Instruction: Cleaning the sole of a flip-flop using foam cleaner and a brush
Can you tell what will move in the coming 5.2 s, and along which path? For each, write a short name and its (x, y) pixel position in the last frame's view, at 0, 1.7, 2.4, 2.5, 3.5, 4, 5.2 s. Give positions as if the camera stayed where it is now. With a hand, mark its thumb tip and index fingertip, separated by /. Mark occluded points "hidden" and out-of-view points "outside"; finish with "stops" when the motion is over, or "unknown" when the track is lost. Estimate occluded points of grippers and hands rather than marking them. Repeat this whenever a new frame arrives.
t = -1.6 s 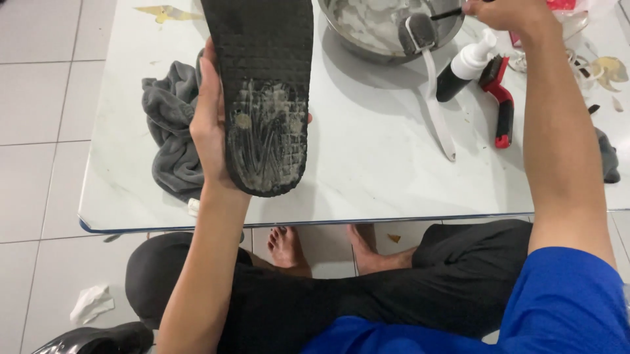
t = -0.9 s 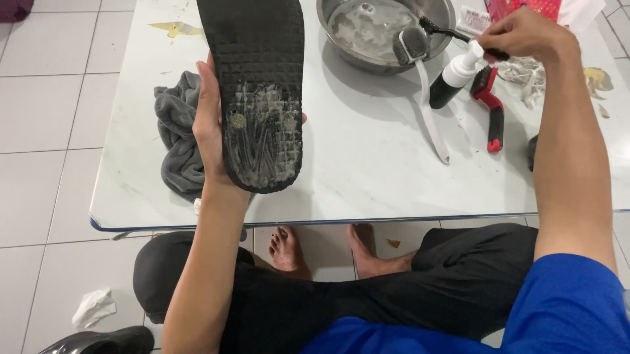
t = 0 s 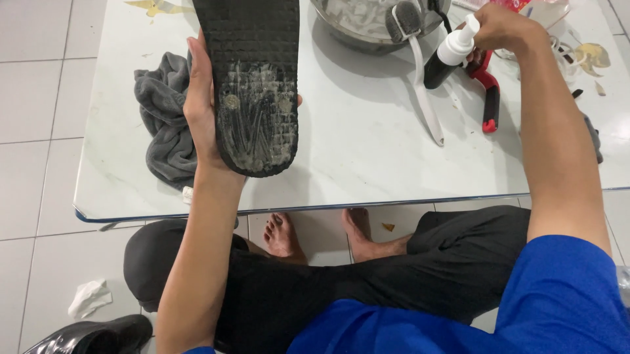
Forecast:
black flip-flop: (252, 59) (117, 102) (166, 94) (185, 100) (183, 77) (178, 108) (195, 93)
thin black brush: (445, 22) (406, 54) stops
gray cloth with white tag: (164, 120) (164, 120) (233, 124) (244, 103) (200, 192) (240, 157) (223, 210)
left hand: (190, 49)/(221, 9) (91, 105)/(112, 60) (120, 82)/(106, 39) (137, 77)/(117, 35) (137, 69)/(104, 33) (118, 78)/(113, 40) (172, 75)/(151, 27)
right hand: (469, 48)/(462, 46) (313, 78)/(296, 63) (253, 4)/outside outside/(277, 4) (212, 158)/(201, 151) (234, 46)/(238, 39) (232, 146)/(226, 154)

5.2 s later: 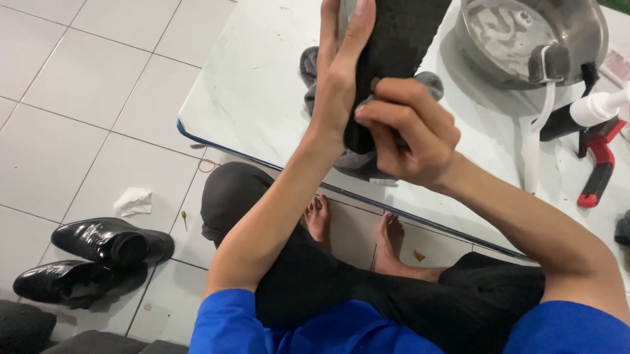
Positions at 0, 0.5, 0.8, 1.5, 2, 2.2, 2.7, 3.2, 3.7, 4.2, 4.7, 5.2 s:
black flip-flop: (396, 44) (374, 41) (352, 42) (321, 43) (483, 106) (473, 131) (463, 112) stops
gray cloth with white tag: (366, 157) (370, 145) (373, 147) (352, 101) stops
black foam bottle with white pump: (581, 113) (581, 113) (581, 113) (581, 113) (581, 113) (625, 104) outside (537, 138) (515, 163) (493, 154) (504, 180) (479, 182)
left hand: (364, 23)/outside (325, 8)/(362, 5) (299, 6)/outside (262, 12)/(303, 0) (454, 92)/(455, 97) (453, 124)/(421, 122) (515, 168)/(508, 91) (491, 186)/(494, 150) (478, 196)/(492, 197) (472, 184)/(472, 170) (461, 214)/(470, 191) (450, 213)/(459, 195)
right hand: (367, 109)/(365, 113) (379, 86)/(385, 91) (386, 93)/(390, 98) (378, 61)/(384, 9) (599, 105)/outside (604, 107)/(622, 102) (600, 96)/(624, 84) (520, 142)/(528, 124) (519, 174)/(511, 145) (489, 161)/(494, 145) (502, 185)/(508, 178) (487, 179)/(503, 149)

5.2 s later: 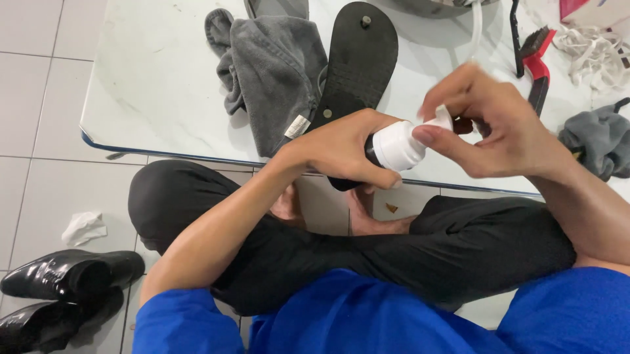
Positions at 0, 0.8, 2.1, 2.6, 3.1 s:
black flip-flop: (354, 81) (345, 91) (352, 95) (351, 89) (362, 93)
black foam bottle with white pump: (392, 149) (399, 49) (411, 37) (536, 16) (494, 44)
left hand: (393, 178)/(401, 157) (336, 76)/(319, 39) (334, 91)/(322, 51) (329, 84)/(324, 49) (346, 88)/(337, 73)
right hand: (425, 133)/(433, 98) (414, 58)/(367, 30) (419, 39)/(386, 21) (528, 1)/outside (472, 47)/(503, 17)

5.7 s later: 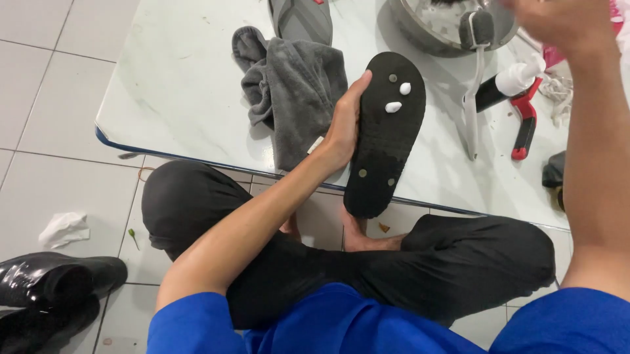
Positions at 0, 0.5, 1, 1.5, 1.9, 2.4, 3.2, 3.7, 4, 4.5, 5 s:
black flip-flop: (386, 135) (384, 137) (384, 144) (387, 143) (391, 141) (394, 143) (385, 145) (381, 147) (379, 147) (384, 147) (381, 143)
thin black brush: hidden (438, 72) (444, 74) (439, 75) (430, 90) (434, 91) (463, 93) (468, 98) (444, 110) (420, 119) (404, 137)
left hand: (370, 69)/(399, 84) (360, 87)/(365, 101) (364, 89)/(379, 109) (367, 92)/(384, 110) (373, 92)/(386, 123) (376, 96)/(391, 123) (367, 90)/(360, 122) (365, 90)/(353, 123) (365, 90)/(354, 124) (368, 91)/(383, 120) (367, 90)/(385, 112)

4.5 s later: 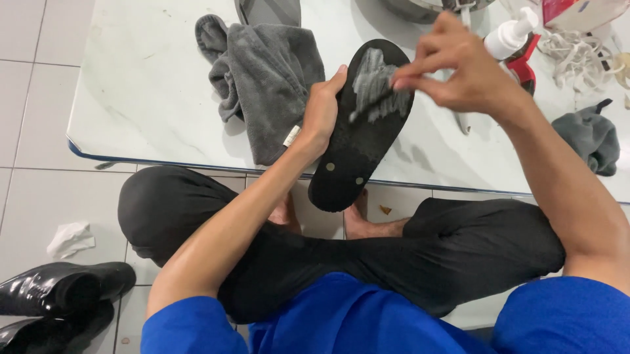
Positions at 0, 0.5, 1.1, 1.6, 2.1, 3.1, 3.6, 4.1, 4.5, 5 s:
black flip-flop: (364, 125) (361, 121) (364, 119) (364, 119) (364, 122) (354, 114) (357, 117) (358, 113) (352, 116) (357, 117)
thin black brush: (386, 92) (372, 113) (377, 115) (387, 118) (384, 140) hidden hidden hidden (414, 79) (413, 77)
left hand: (340, 67)/(361, 97) (339, 65)/(363, 87) (341, 66)/(365, 88) (342, 64)/(352, 102) (336, 66)/(350, 101) (320, 55)/(348, 73) (329, 58)/(349, 67) (326, 59)/(351, 76) (322, 59)/(347, 82) (326, 61)/(339, 95)
right hand: (403, 76)/(401, 72) (390, 98)/(390, 94) (393, 107)/(391, 103) (403, 102)/(400, 97) (406, 111)/(402, 108) unknown

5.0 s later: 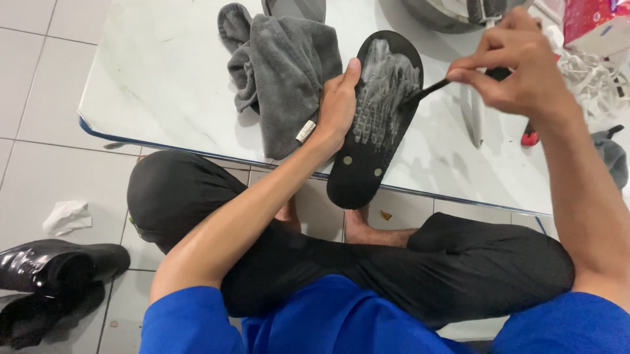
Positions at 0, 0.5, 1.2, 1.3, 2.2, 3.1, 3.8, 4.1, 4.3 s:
black flip-flop: (377, 120) (379, 122) (374, 125) (379, 119) (382, 131) (381, 131) (386, 134) stops
thin black brush: (437, 86) (427, 98) (441, 99) (429, 116) (437, 62) (463, 74) (459, 59) (453, 57) (473, 85)
left hand: (353, 61)/(361, 97) (357, 64)/(354, 101) (356, 65)/(355, 103) (358, 65)/(353, 104) (368, 74)/(361, 112) (367, 75)/(354, 111) (376, 80)/(363, 118) stops
right hand: (447, 82)/(446, 75) (435, 99)/(435, 91) (455, 88)/(457, 82) (445, 103)/(444, 98) (449, 53)/(448, 54) (482, 58)/(484, 49) (472, 51)/(475, 45) (474, 50)/(476, 42) (498, 68)/(497, 62)

